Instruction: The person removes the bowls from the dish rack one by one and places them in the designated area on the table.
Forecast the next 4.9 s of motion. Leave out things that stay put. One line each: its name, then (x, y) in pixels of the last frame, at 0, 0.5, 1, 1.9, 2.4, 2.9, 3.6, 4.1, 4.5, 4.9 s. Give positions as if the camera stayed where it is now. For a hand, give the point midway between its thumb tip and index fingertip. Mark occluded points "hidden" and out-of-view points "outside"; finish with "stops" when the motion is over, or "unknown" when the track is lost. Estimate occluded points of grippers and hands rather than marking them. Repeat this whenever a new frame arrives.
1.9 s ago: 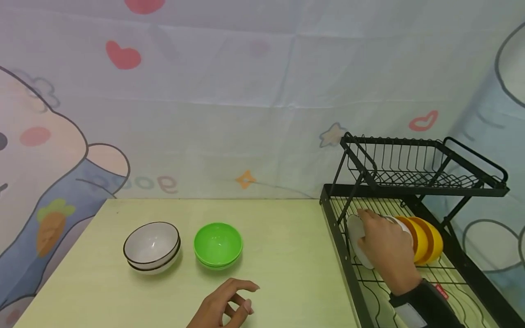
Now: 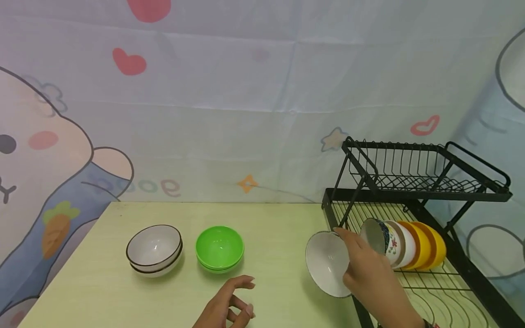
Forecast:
white bowl with dark speckled rim: (330, 263) (310, 283) (285, 297) (260, 306) (254, 315) (229, 313) (174, 309) (147, 316) (136, 320) (136, 320)
left hand: (263, 281) (263, 280) (263, 281) (260, 285) (251, 289) (224, 287) (170, 291) (146, 297) (139, 301) (140, 299)
right hand: (343, 243) (326, 257) (302, 273) (281, 283) (273, 288) (281, 283) (291, 280) stops

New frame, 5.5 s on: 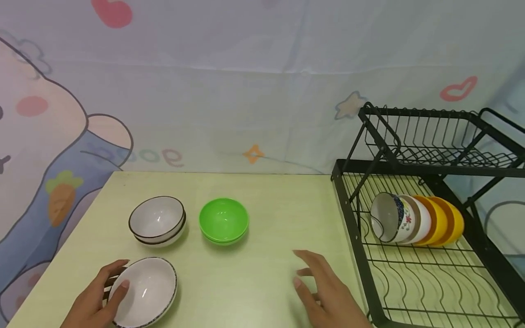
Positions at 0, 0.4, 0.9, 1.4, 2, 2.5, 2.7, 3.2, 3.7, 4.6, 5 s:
left hand: (149, 261) (157, 253) (177, 249) (202, 256) (235, 271) (257, 283) (261, 284) (265, 284) stops
right hand: (294, 256) (298, 255) (321, 240) (350, 228) (391, 212) (395, 202) (392, 202) (392, 206) (391, 203) (382, 204) (385, 204)

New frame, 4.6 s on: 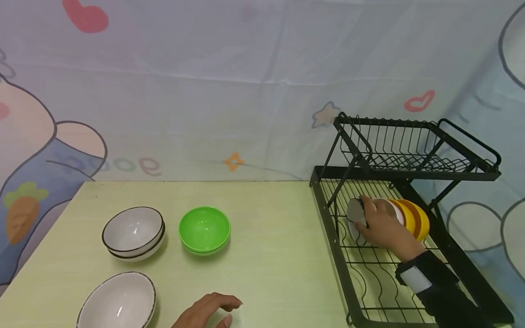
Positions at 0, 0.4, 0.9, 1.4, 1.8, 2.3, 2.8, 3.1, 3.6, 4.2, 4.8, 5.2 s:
white bowl with blue and red floral pattern: (361, 220) (360, 221) (359, 219) (359, 216) (360, 218) (361, 226) (347, 233) (340, 243) (324, 252) (296, 279) (261, 302) (248, 304)
left hand: (248, 298) (247, 298) (247, 296) (248, 297) (248, 298) (248, 299) (248, 299) (248, 297) (245, 290) (245, 288) (243, 284) (240, 281)
right hand: (358, 207) (360, 208) (360, 206) (359, 206) (361, 210) (366, 214) (355, 222) (346, 230) (339, 231) (317, 250) (283, 271) (275, 274)

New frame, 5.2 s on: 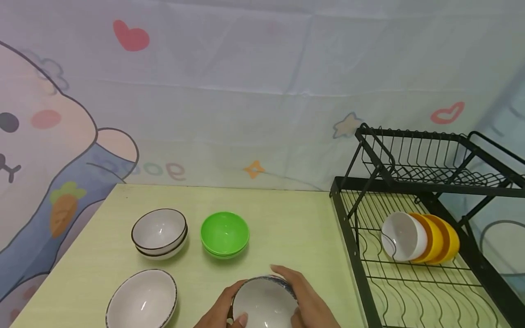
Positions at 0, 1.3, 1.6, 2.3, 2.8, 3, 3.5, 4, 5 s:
white bowl with blue and red floral pattern: (265, 306) (236, 306) (216, 303) (147, 291) (131, 298) (136, 299) stops
left hand: (258, 284) (235, 272) (214, 267) (147, 269) (126, 277) (130, 277) (132, 274) (131, 274) (224, 274)
right hand: (292, 280) (258, 285) (259, 285) (258, 283) (258, 284) (258, 282) (259, 286) (260, 286) (281, 269)

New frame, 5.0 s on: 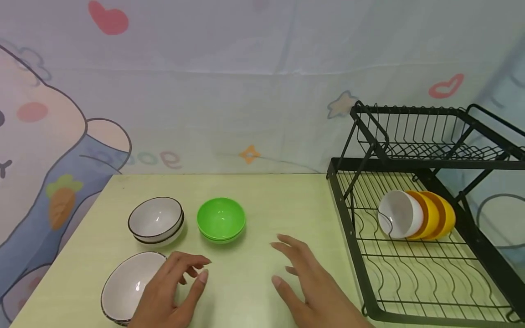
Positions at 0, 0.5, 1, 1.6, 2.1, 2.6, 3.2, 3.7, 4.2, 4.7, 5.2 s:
plain white bowl: (400, 214) (400, 214) (400, 214) (400, 214) (396, 215) (396, 215) (395, 215) (393, 215) (392, 215) (390, 208) (387, 212)
left hand: (220, 260) (255, 269) (258, 273) (258, 274) (259, 278) (260, 278) (263, 284) stops
right hand: (276, 253) (281, 250) (311, 233) (375, 209) (396, 201) (397, 202) (390, 199) (387, 200) (383, 197) (389, 194) (391, 197)

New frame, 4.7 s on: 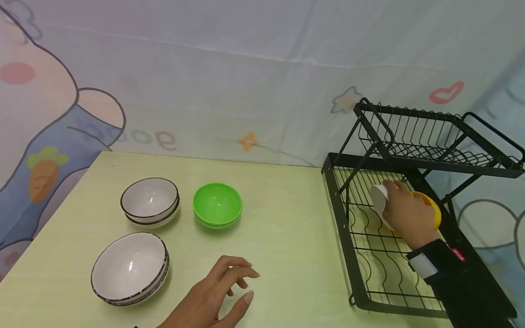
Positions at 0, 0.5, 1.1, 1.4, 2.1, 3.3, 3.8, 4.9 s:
plain white bowl: (383, 206) (381, 209) (360, 220) (334, 236) (289, 260) (249, 283) (242, 283) (222, 274)
left hand: (262, 277) (261, 275) (260, 271) (261, 267) (257, 261) (249, 253) (238, 248) (217, 252)
right hand: (383, 192) (386, 195) (371, 204) (348, 215) (307, 229) (263, 249) (255, 252) (258, 251)

